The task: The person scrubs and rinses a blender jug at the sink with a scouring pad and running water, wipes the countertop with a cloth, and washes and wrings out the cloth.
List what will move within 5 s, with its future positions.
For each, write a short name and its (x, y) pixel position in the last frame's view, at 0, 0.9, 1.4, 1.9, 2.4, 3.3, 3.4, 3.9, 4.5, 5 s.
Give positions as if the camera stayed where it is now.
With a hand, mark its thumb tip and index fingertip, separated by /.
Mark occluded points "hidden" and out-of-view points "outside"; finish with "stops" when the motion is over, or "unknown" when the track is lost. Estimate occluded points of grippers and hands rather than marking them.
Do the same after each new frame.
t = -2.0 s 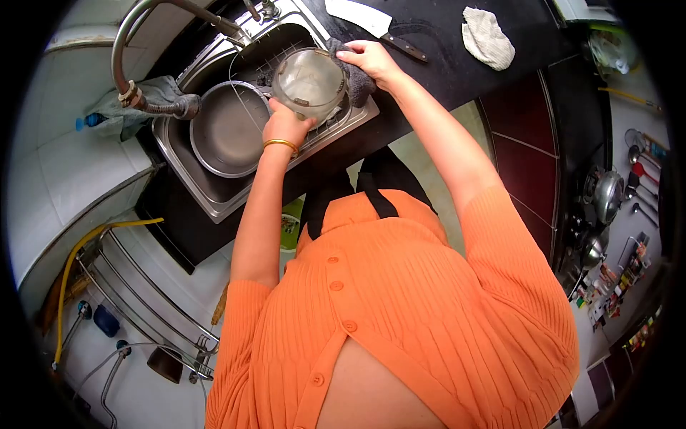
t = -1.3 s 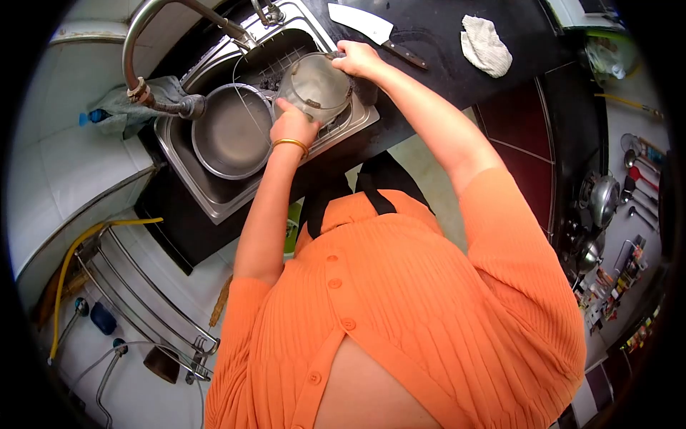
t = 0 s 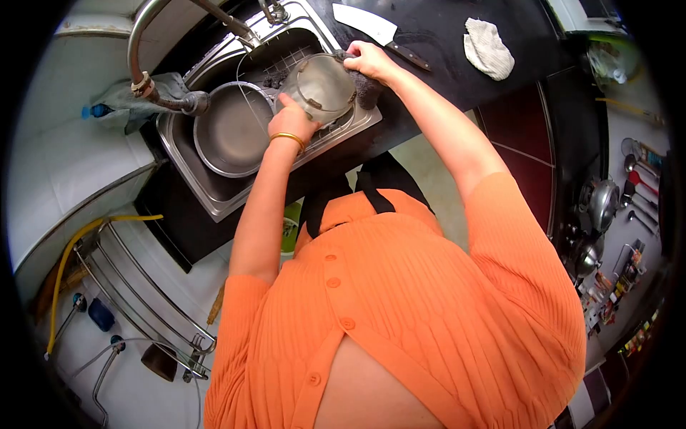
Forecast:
dark gray scouring pad: (366, 87) (365, 90) (365, 86) (373, 85) (374, 81) (368, 77) (366, 77) (367, 84) (369, 79) (305, 65)
right hand: (345, 63)/(350, 59) (357, 70)/(352, 66) (347, 63)/(347, 61) (344, 75)/(348, 64) (366, 62)/(363, 60) (330, 62)/(334, 52) (329, 62)/(334, 54) (339, 65)/(347, 56) (362, 52)/(359, 50) (317, 64)/(311, 58)

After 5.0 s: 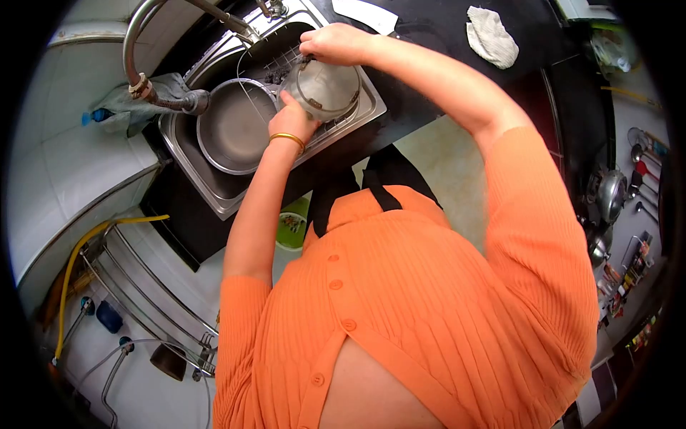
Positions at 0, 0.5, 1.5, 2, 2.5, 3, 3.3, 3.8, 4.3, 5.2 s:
dark gray scouring pad: (304, 59) (366, 88) (366, 125) (372, 122) (373, 126) (378, 126) (355, 134) (345, 144) (388, 129) (351, 102)
left hand: (317, 122)/(279, 93) (319, 121)/(281, 90) (325, 127)/(286, 97) (332, 128)/(289, 99) (333, 126)/(289, 97) (331, 125)/(287, 95) (336, 127)/(291, 99) (331, 128)/(290, 98) (325, 127)/(282, 94) (320, 116)/(279, 87)
right hand: (317, 56)/(311, 51) (336, 56)/(342, 53) (358, 95)/(373, 88) (363, 94)/(374, 90) (362, 92)/(371, 98) (371, 99)/(368, 102) (363, 103)/(372, 100) (350, 116)/(348, 118) (374, 111)/(371, 113) (334, 61)/(328, 53)

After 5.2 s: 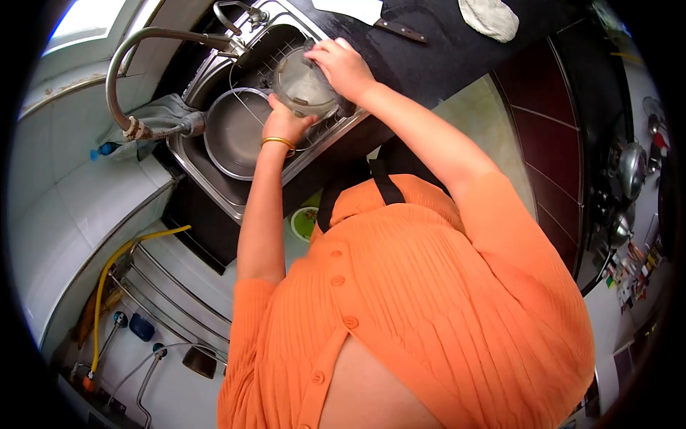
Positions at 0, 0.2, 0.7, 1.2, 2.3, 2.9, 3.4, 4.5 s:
clear blender jug with red handle: (304, 83) (306, 78) (300, 81) (299, 78) (286, 89) (280, 109) (291, 107) (279, 110)
dark gray scouring pad: (342, 101) (296, 84) (306, 49) (293, 78) (335, 88) (336, 86) hidden (308, 41)
left hand: (315, 118)/(270, 96) (316, 120)/(277, 98) (310, 117)/(277, 100) (307, 114)/(276, 101) (287, 111)/(286, 116) (273, 137)/(273, 141) (282, 145)/(279, 146) (265, 169)/(282, 138)
right hand: (318, 63)/(310, 56) (308, 94)/(295, 87) (312, 70)/(300, 57) (298, 87)/(288, 83) (339, 67)/(327, 59) (264, 83)/(253, 65) (263, 59)/(253, 54) (311, 29)/(292, 40)

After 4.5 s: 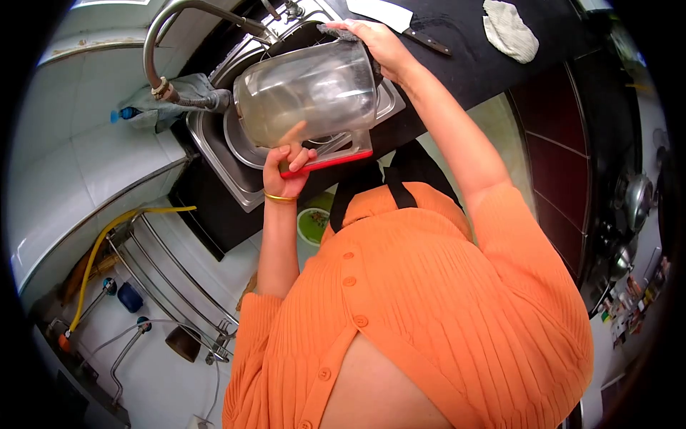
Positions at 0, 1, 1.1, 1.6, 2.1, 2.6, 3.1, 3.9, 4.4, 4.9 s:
clear blender jug with red handle: (307, 95) (290, 91) (293, 96) (302, 98) (288, 102) (278, 110) (271, 118) (303, 119) (314, 119) (313, 109)
dark gray scouring pad: (343, 35) (363, 72) (365, 70) (355, 49) (331, 77) (344, 71) (314, 92) (300, 66) (303, 57) (311, 68)
left hand: (285, 149)/(305, 124) (301, 142)/(275, 105) (294, 146)/(265, 113) (288, 147)/(270, 116) (299, 138)/(276, 104) (274, 149)/(255, 117) (290, 153)/(261, 123) (265, 82)/(264, 82) (257, 80)/(262, 81) (287, 93)/(268, 85)
right hand: (348, 25)/(328, 32) (390, 51)/(362, 57) (381, 46)/(358, 57) (352, 6)/(342, 24) (336, 30)/(309, 48) (335, 55)/(326, 50) (304, 74)/(307, 90) (260, 43)/(305, 55) (262, 33)/(304, 49) (273, 47)/(320, 56)

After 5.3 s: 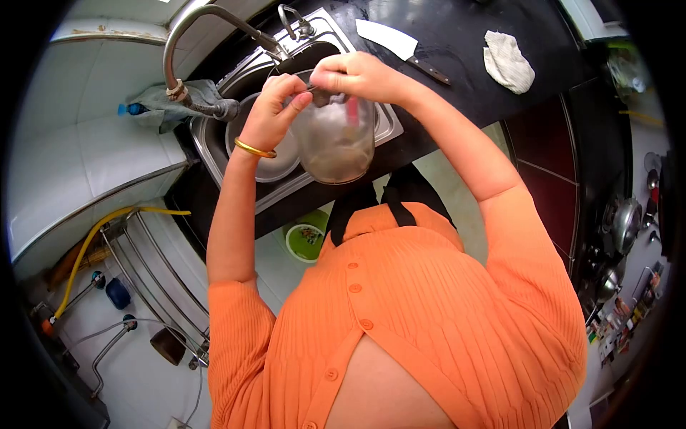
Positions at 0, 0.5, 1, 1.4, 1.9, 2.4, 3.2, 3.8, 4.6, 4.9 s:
clear blender jug with red handle: (333, 129) (333, 122) (334, 128) (345, 125) (328, 128) (328, 139) (373, 162) (340, 147) (340, 151) (320, 128)
dark gray scouring pad: (324, 95) (348, 77) (339, 74) (321, 70) (332, 86) (349, 90) (378, 98) (353, 98) (388, 80) (376, 75)
left hand: (311, 98)/(302, 97) (316, 94)/(306, 94) (315, 83)/(306, 84) (312, 78)/(310, 75) (317, 91)/(313, 83) (304, 94)/(318, 69) (387, 105)/(395, 94) (340, 91)/(355, 64) (285, 103)/(281, 116) (269, 97)/(269, 111)
right hand: (316, 82)/(320, 88) (334, 90)/(338, 74) (338, 54)/(337, 59) (339, 77)/(328, 60) (335, 90)/(336, 81) (346, 108)/(353, 96) (378, 119)/(398, 112) (352, 119)/(368, 109) (391, 83)/(373, 78) (368, 68)/(350, 58)

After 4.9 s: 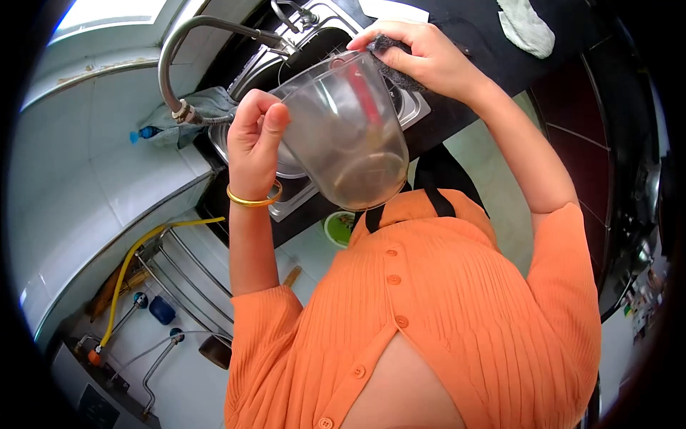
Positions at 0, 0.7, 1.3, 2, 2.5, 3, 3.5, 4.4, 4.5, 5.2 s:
clear blender jug with red handle: (343, 131) (350, 134) (339, 134) (347, 117) (357, 107) (359, 104) (363, 107) (384, 111) stops
dark gray scouring pad: (394, 62) (319, 78) (392, 84) (403, 91) (411, 80) (408, 80) (410, 86) (432, 94) (434, 94) (459, 90)
left hand: (280, 107)/(283, 120) (314, 90)/(300, 99) (296, 77)/(276, 85) (311, 60)/(298, 53) (327, 45)/(314, 48) (322, 49)/(311, 48) (328, 58)/(321, 56) (348, 68)/(342, 62) (346, 63)/(337, 58) (320, 86)/(313, 52)
right hand: (384, 55)/(362, 46) (338, 83)/(344, 70) (333, 69)/(333, 56) (353, 60)/(354, 50) (367, 38)/(364, 22) (365, 40)/(372, 29) (370, 47)/(370, 29) (392, 59)/(397, 42) (393, 58)/(391, 36) (395, 35)/(375, 31)

